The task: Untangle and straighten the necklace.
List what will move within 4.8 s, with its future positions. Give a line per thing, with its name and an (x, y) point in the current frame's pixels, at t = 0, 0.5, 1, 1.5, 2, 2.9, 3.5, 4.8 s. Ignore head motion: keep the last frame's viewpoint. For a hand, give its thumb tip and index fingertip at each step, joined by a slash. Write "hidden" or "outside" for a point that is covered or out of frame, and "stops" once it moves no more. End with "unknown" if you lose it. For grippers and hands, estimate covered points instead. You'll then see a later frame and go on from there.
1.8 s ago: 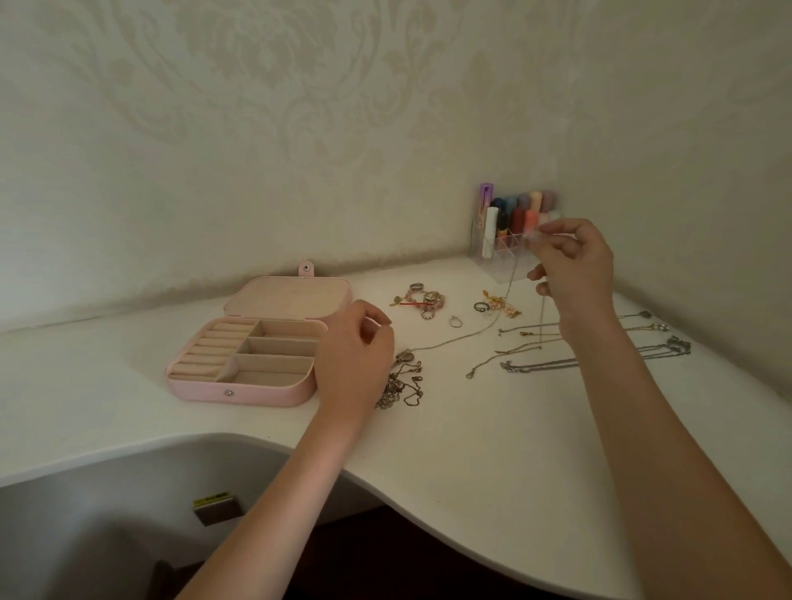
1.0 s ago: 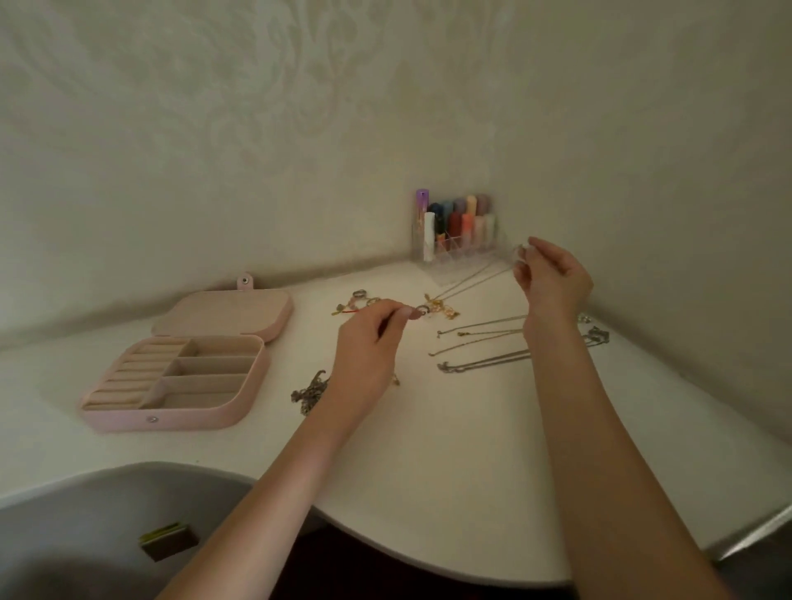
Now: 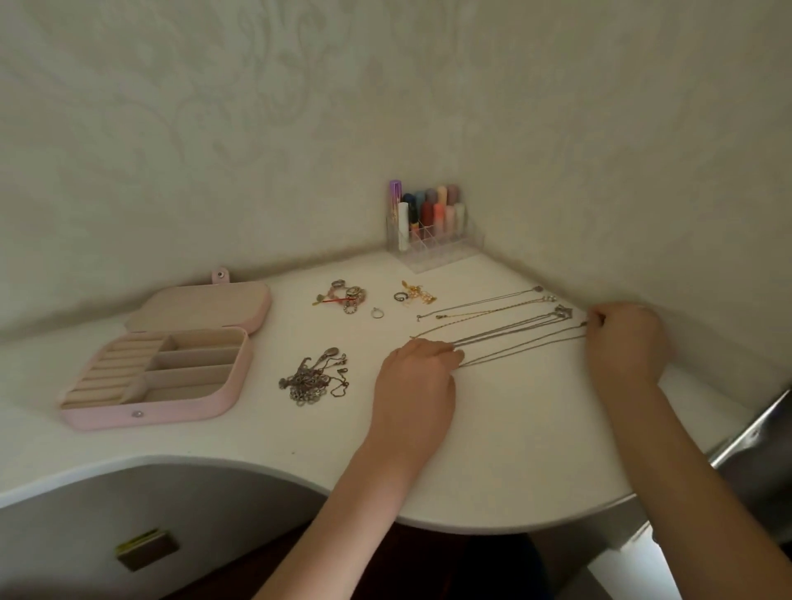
thin silver necklace with small pendant: (520, 348) (473, 344) stops
silver loop chain necklace: hidden hidden hidden (337, 312) (336, 335) (311, 325) (321, 298) (294, 347)
dark knotted chain necklace: (312, 380) (312, 380) (312, 380) (311, 371) (299, 374) (282, 381) (280, 382) (276, 393)
left hand: (435, 387)/(462, 365) (397, 349)/(402, 309) (304, 353)/(302, 352) (299, 348)/(300, 350) (258, 332)/(267, 336) (242, 313)/(285, 341) (233, 308)/(287, 342) (244, 313)/(308, 353)
right hand: (600, 314)/(600, 323) (535, 294)/(534, 291) (322, 344)/(321, 344) (389, 266)/(390, 264) (405, 262)/(405, 263) (342, 282)/(341, 295) (373, 270)/(367, 281) (288, 354)/(295, 345)

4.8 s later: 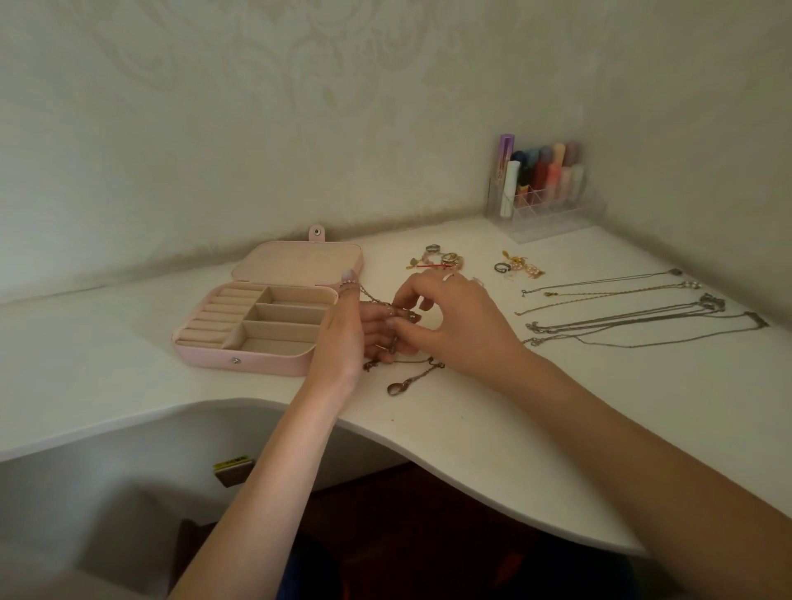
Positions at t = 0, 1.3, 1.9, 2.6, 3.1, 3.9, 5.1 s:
silver loop chain necklace: (396, 312) (476, 300) (504, 290) (521, 266) (584, 227) (546, 262) (718, 375)
dark knotted chain necklace: (386, 359) (397, 349) (424, 348) stops
left hand: (349, 271)/(409, 319) (338, 272)/(370, 322) (412, 326)/(417, 317) (417, 277)/(422, 291) (413, 284)/(416, 295) (473, 273)/(484, 285) (615, 358)/(617, 351)
right hand: (390, 318)/(397, 309) (542, 198)/(542, 205) (534, 180)/(532, 183) (600, 158)/(599, 166) (590, 162)/(581, 175) (602, 175)/(599, 180) (786, 333)/(763, 313)

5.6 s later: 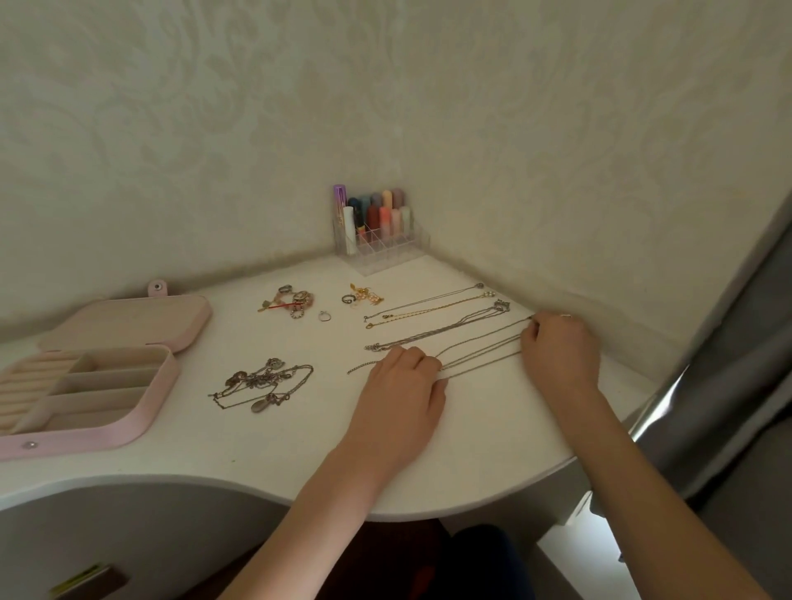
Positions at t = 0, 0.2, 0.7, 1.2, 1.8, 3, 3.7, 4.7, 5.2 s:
long silver link chain necklace: hidden hidden hidden hidden hidden (267, 332) (255, 316) (256, 316) (262, 335)
left hand: (441, 372)/(440, 362) (434, 375)/(430, 366) (440, 392)/(428, 349) (446, 408)/(441, 357) (420, 384)/(399, 336) (269, 338)/(265, 334) (231, 328)/(246, 336) (226, 333)/(237, 336) (249, 327)/(257, 320)
right hand: (537, 322)/(538, 334) (535, 323)/(535, 330) (555, 342)/(540, 323) (541, 328)/(534, 313) (498, 323)/(490, 303) (267, 303)/(257, 304) (281, 293)/(269, 294) (286, 284)/(283, 287) (254, 302)/(246, 303)

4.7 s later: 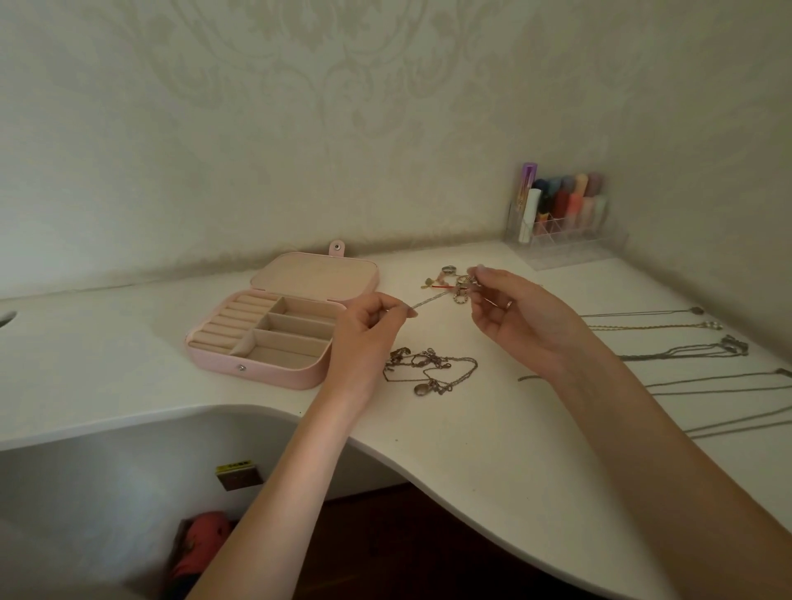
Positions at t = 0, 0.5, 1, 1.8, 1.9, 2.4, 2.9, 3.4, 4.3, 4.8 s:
long silver link chain necklace: (436, 297) (442, 320) (430, 309) (468, 279) (469, 278) (470, 285) (471, 283) (481, 289) (715, 421) (662, 395)
left hand: (403, 308)/(415, 314) (429, 308)/(436, 301) (427, 320)/(428, 322) (420, 312)/(416, 316) (419, 310)/(417, 314) (406, 308)/(410, 299) (397, 308)/(410, 304) (408, 316)/(412, 303) (611, 427)/(620, 437) (533, 378)/(534, 367)
right hand: (473, 269)/(468, 272) (443, 283)/(432, 282) (436, 287)/(423, 288) (527, 231)/(519, 231) (527, 231)/(519, 231) (543, 226)/(536, 228) (547, 228)/(542, 229) (571, 244)/(564, 243) outside outside

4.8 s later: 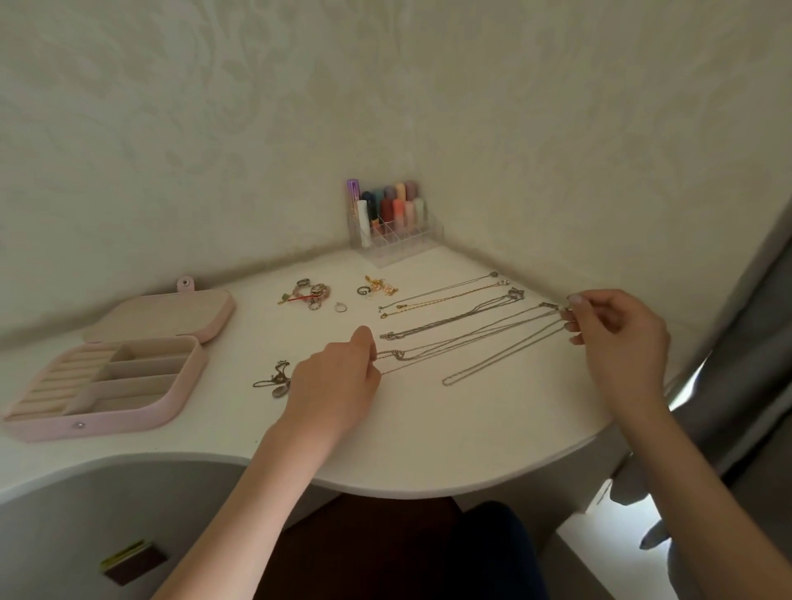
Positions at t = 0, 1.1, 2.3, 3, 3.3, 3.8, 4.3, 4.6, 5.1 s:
long silver link chain necklace: (470, 341) (497, 341) (534, 374) (525, 377) stops
necklace with oval pendant: (280, 386) (280, 386) (280, 386) (271, 381) (253, 384) (256, 385) (253, 328) (244, 283) (273, 246)
dark knotted chain necklace: (275, 377) (275, 377) (275, 377) (270, 392) (245, 393) (230, 389) (193, 377) (204, 374) (142, 386)
left hand: (367, 354)/(369, 345) (471, 344)/(457, 299) (461, 402)/(479, 400) (264, 381)/(269, 384) (246, 381)/(255, 382) (242, 376)/(251, 375) (237, 358)/(249, 348) (274, 341)/(282, 333) (248, 342)/(257, 348)
right hand: (578, 297)/(572, 296) (509, 290)/(500, 289) (610, 328)/(605, 327) (286, 346)/(273, 333) (254, 380)/(251, 376) (269, 380)/(258, 376) (266, 286)/(255, 288) (243, 210)/(230, 213) (313, 130)/(302, 135)

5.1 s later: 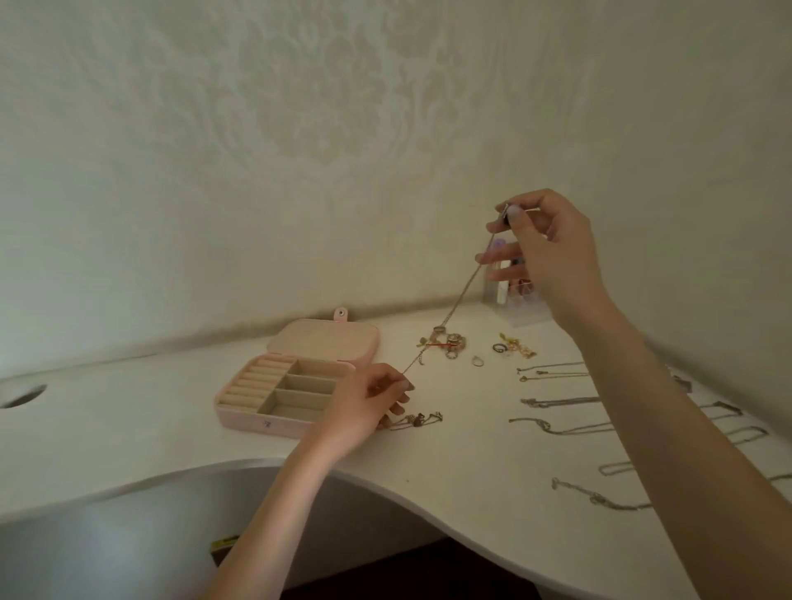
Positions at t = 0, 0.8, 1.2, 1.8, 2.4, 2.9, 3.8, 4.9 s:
necklace with oval pendant: (455, 303) (459, 351) (444, 353) (467, 356) (470, 309) (454, 368) (449, 380) (449, 380)
dark knotted chain necklace: (415, 421) (415, 421) (415, 421) (415, 421) (415, 421) (415, 421) (415, 423) (451, 405)
left hand: (405, 382)/(412, 389) (373, 313)/(383, 325) (349, 326)/(358, 328) (463, 325)/(468, 321) (407, 342)/(415, 340) (375, 389)/(398, 373) (360, 395)/(393, 385) (428, 340)/(431, 341)
right hand: (513, 208)/(500, 210) (524, 267)/(514, 267) (512, 295)/(508, 285) (463, 291)/(458, 272) (534, 266)/(532, 256) (505, 354)/(506, 353) (424, 409)/(431, 405) (429, 311)/(440, 314)

